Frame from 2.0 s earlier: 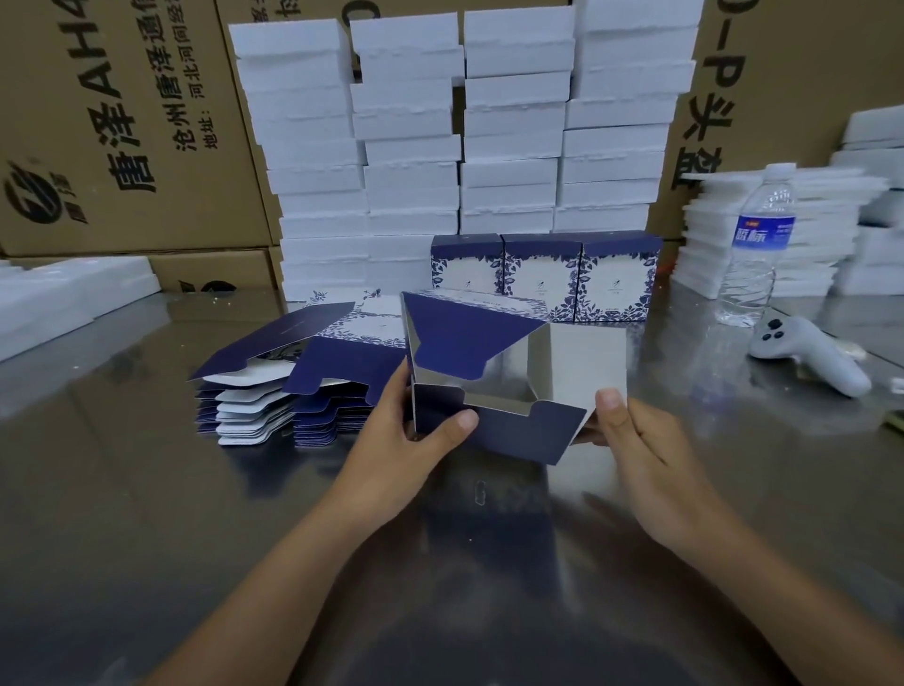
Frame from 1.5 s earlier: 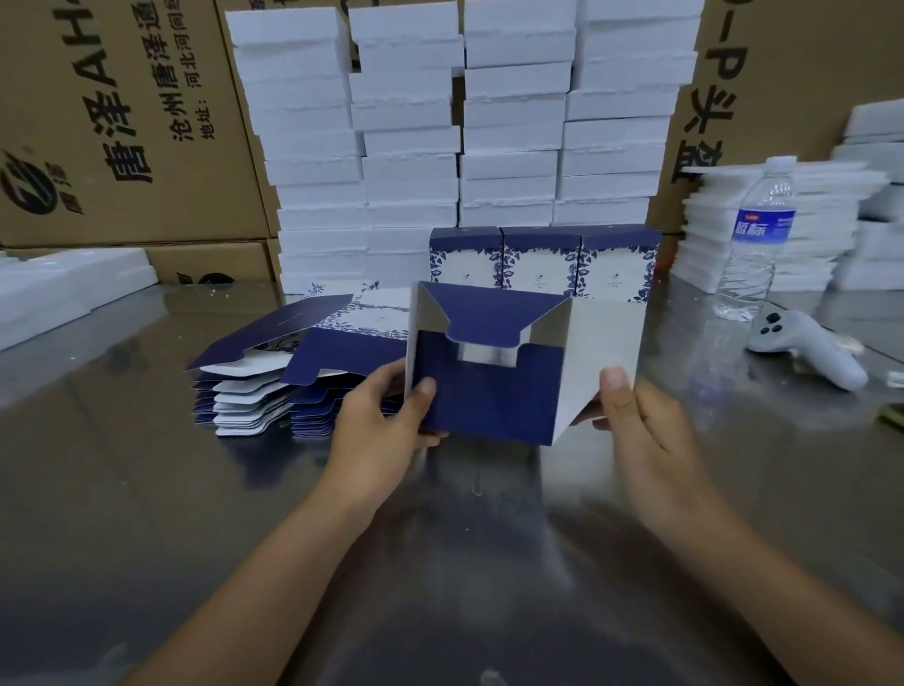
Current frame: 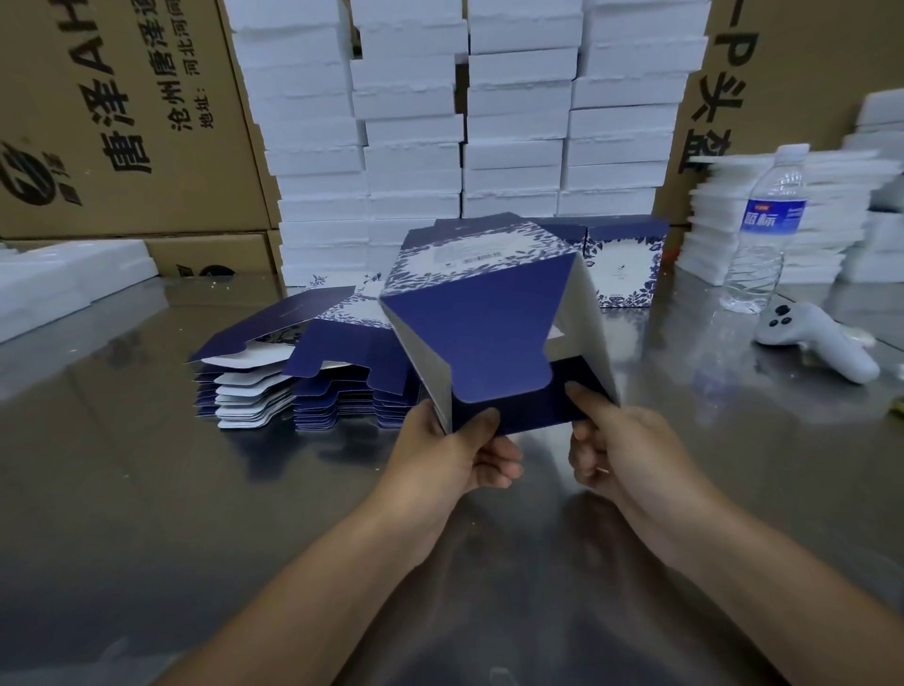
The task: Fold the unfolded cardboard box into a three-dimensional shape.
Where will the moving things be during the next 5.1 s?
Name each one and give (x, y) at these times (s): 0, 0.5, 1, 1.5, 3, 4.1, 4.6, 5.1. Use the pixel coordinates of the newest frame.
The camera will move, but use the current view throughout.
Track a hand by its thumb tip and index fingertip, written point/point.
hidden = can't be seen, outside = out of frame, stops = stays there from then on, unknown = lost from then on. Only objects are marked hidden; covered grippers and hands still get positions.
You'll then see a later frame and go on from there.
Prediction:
navy and white floral cardboard box: (494, 322) (527, 339) (528, 342) (522, 340) (503, 368) (526, 381) (517, 375) (513, 375)
left hand: (492, 410)/(500, 423) (523, 408)/(531, 451) (529, 414)/(539, 452) (527, 422)/(539, 447) (519, 366)/(443, 284) (503, 362)/(477, 340) (490, 362)/(468, 336) (486, 356)/(461, 334)
right hand: (559, 384)/(579, 436) (550, 396)/(574, 445) (533, 413)/(561, 457) (519, 419)/(551, 459) (566, 402)/(566, 315) (582, 378)/(620, 417) (563, 397)/(602, 441) (553, 426)/(602, 466)

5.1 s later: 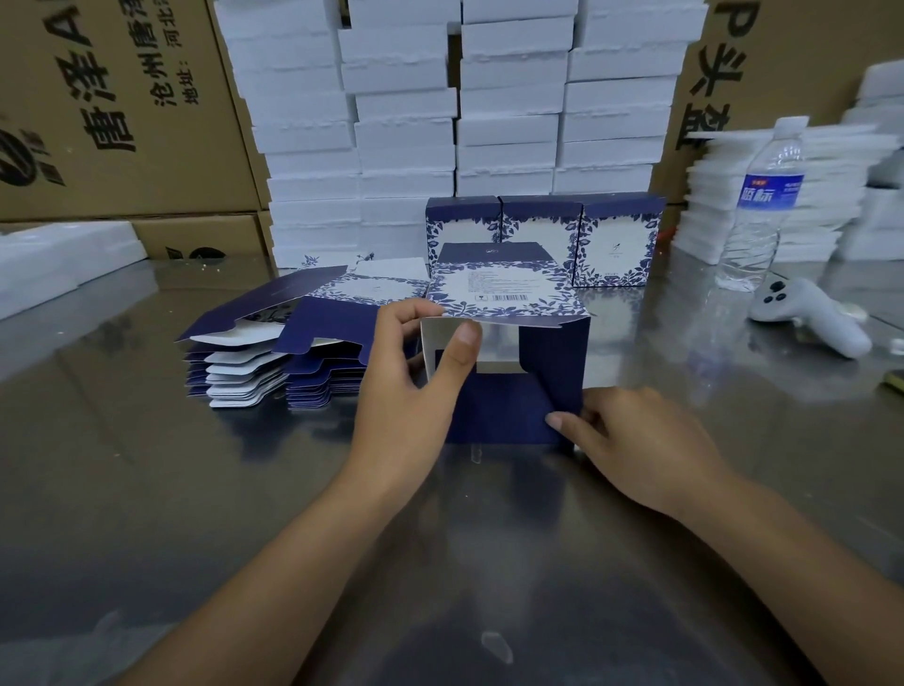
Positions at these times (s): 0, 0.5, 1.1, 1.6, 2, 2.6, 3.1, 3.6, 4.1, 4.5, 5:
navy and white floral cardboard box: (506, 348) (488, 338) (498, 343) (549, 357) (553, 371) (541, 371) (542, 364) (541, 365) (541, 365) (544, 363) (547, 360)
left hand: (477, 326)/(453, 306) (428, 297)/(418, 299) (444, 304)/(435, 299) (451, 321)/(477, 276) (500, 351)/(465, 372) (479, 347)/(432, 397) (486, 362)/(434, 409) (490, 387)/(434, 425) (487, 430)/(450, 445) (487, 428)/(449, 449) (482, 441)/(452, 453)
right hand: (546, 401)/(595, 439) (542, 399)/(593, 431) (555, 369)/(586, 324) (606, 311)/(605, 322) (634, 291)/(630, 316) (622, 306)/(590, 321) (612, 313)/(587, 325) (615, 309)/(591, 325) (611, 311)/(588, 324) (615, 309)/(591, 322) (587, 347)/(596, 288)

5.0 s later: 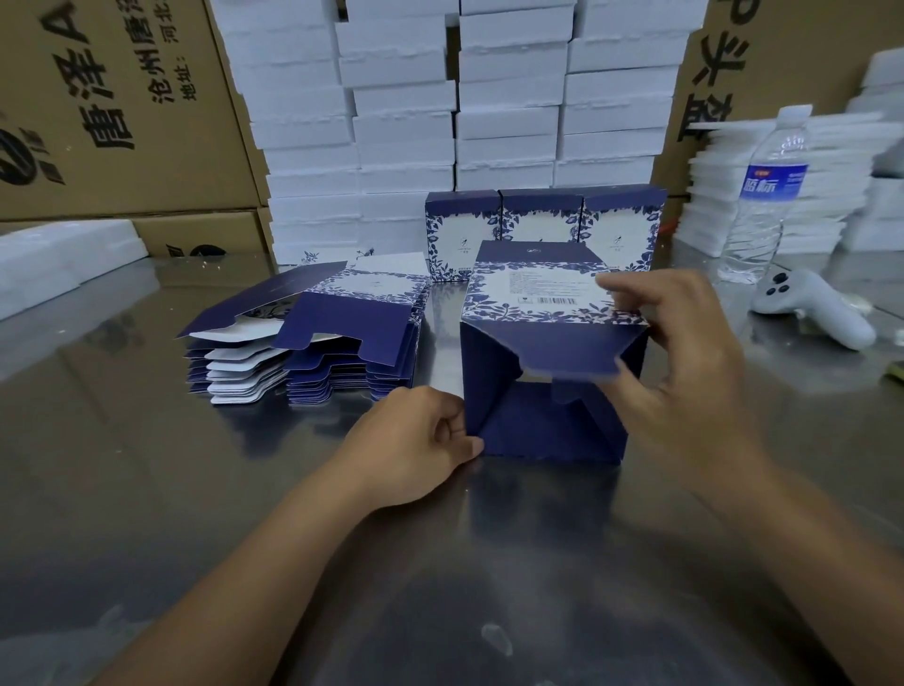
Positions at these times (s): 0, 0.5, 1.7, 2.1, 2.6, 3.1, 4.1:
navy and white floral cardboard box: (547, 354) (542, 353) (537, 357) (517, 352) (544, 371) (540, 377) (533, 369)
left hand: (482, 435)/(452, 448) (475, 410)/(468, 351) (508, 369)/(499, 326) (471, 350)/(464, 310) (514, 348)/(501, 329) (519, 347)/(520, 343) (492, 342)/(486, 337)
right hand: (586, 340)/(595, 280) (595, 363)/(586, 298) (584, 382)/(575, 310) (557, 386)/(565, 286) (552, 339)/(555, 333) (544, 344)/(547, 348) (562, 337)/(561, 339)

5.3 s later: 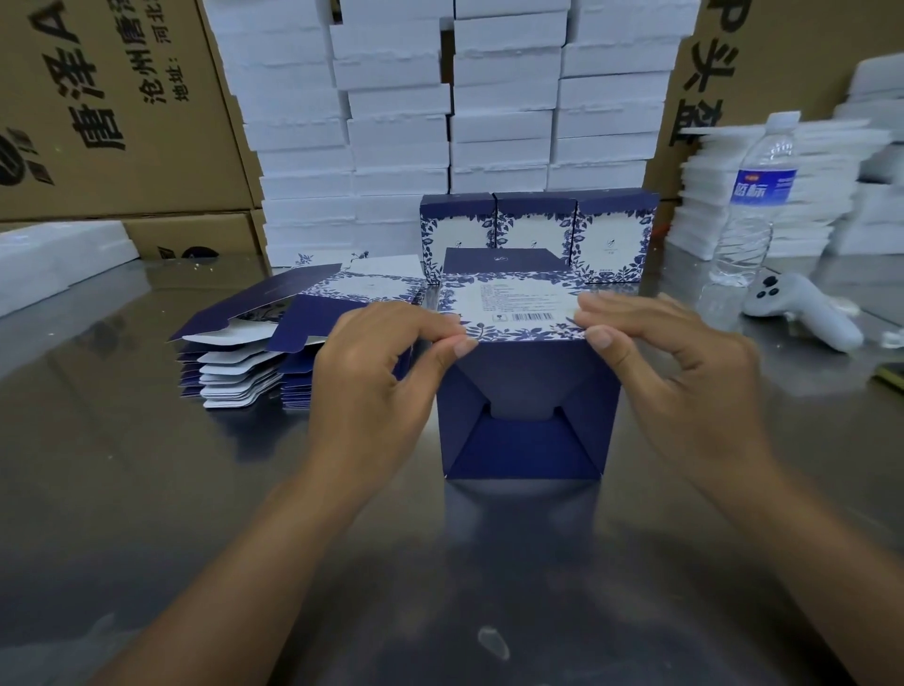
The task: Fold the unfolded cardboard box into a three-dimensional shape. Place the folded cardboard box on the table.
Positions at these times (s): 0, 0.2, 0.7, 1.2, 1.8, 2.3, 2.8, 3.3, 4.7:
navy and white floral cardboard box: (521, 362) (521, 362) (521, 358) (523, 360) (528, 365) (522, 355) (477, 324) (583, 279) (532, 267)
left hand: (462, 331)/(457, 333) (460, 330)/(457, 326) (448, 329)/(450, 328) (464, 337)/(450, 317) (493, 376)/(452, 285) (480, 365)/(426, 266) (397, 318)/(431, 307) (391, 305)/(415, 304) (553, 414)/(488, 266)
right hand: (594, 320)/(582, 298) (596, 317)/(576, 307) (599, 315)/(586, 297) (563, 341)/(574, 315) (543, 372)/(592, 322) (575, 326)/(596, 280) (579, 328)/(559, 346) (672, 252)/(688, 260) (480, 336)/(493, 335)

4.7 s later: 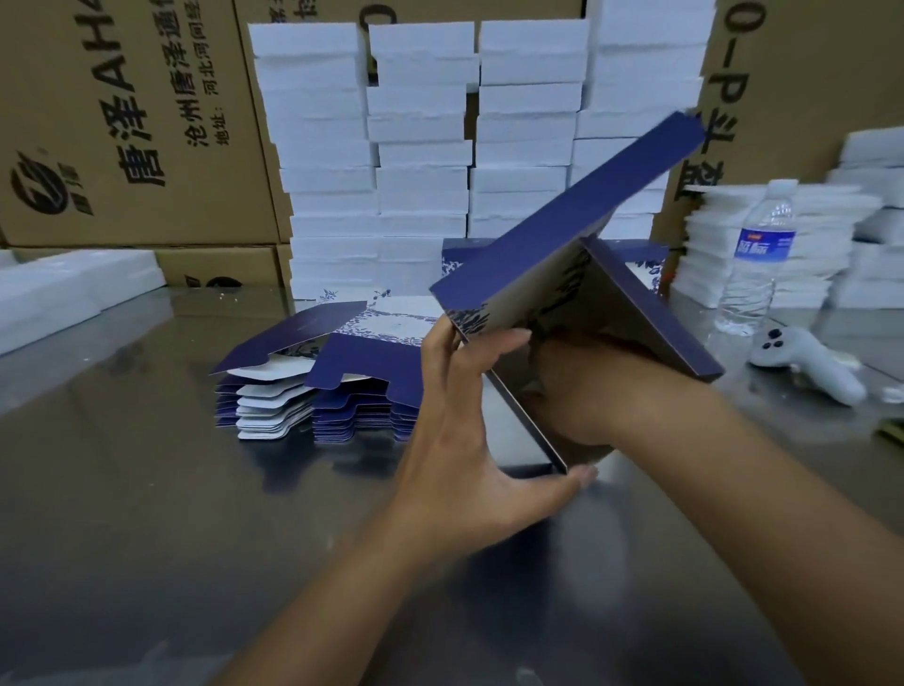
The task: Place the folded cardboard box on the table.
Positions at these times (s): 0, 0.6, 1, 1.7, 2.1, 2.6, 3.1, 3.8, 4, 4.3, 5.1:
navy and white floral cardboard box: (565, 325) (591, 334) (568, 329) (531, 366) (540, 383) (548, 387) (544, 397) (535, 409) (531, 409) (522, 411) (509, 442)
left hand: (590, 463)/(534, 330) (593, 467)/(537, 325) (589, 466)/(502, 287) (533, 396)/(461, 290) (489, 371)/(463, 310) (520, 391)/(525, 414) (492, 376)/(498, 399) (457, 353)/(449, 373) (453, 353)/(448, 376) (435, 347)/(435, 372) (423, 347)/(439, 324)
right hand: (510, 382)/(521, 381) (527, 402)/(533, 392) (508, 373)/(516, 391) (579, 381)/(584, 328) (531, 390)/(537, 384) (534, 391)/(544, 414) (564, 378)/(576, 410) (613, 359)/(610, 400) (623, 359)/(616, 400) (623, 359)/(614, 399) (583, 368)/(595, 402)

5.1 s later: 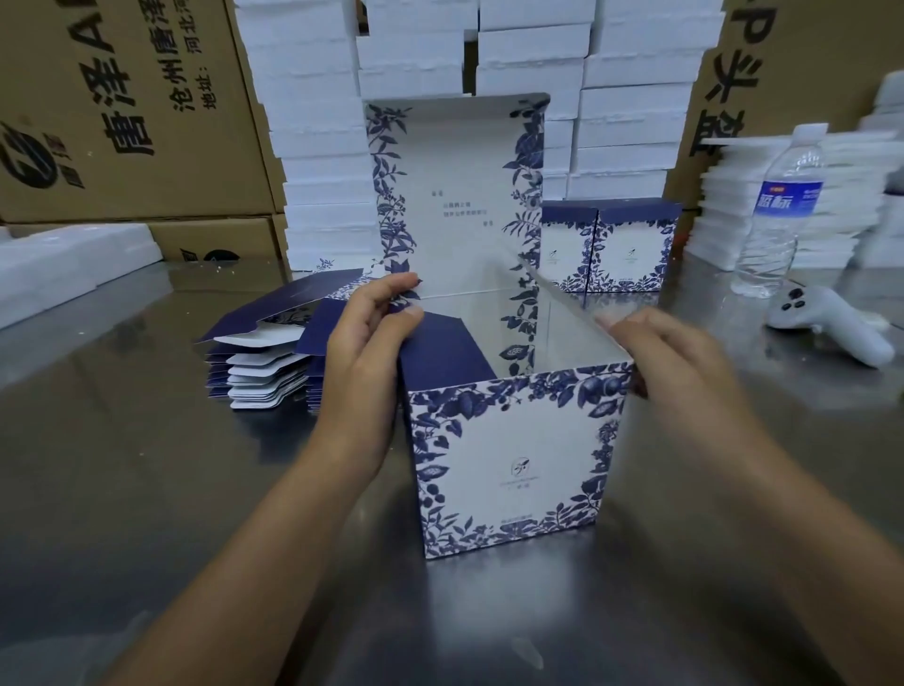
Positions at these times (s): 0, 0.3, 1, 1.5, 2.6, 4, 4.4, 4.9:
navy and white floral cardboard box: (506, 403) (503, 404) (515, 402) (524, 410) (539, 414) (548, 431) stops
left hand: (413, 304)/(429, 278) (416, 310)/(432, 274) (429, 322)/(439, 277) (440, 329)/(451, 282) (451, 316)/(443, 265) (503, 307)/(510, 307) (471, 302)/(473, 320) (460, 291)/(453, 326)
right hand: (585, 322)/(599, 360) (580, 350)/(595, 395) (560, 335)/(593, 365) (562, 306)/(585, 325) (573, 295)/(571, 274) (500, 292)/(508, 313) (498, 290)/(507, 312) (520, 277)/(541, 318)

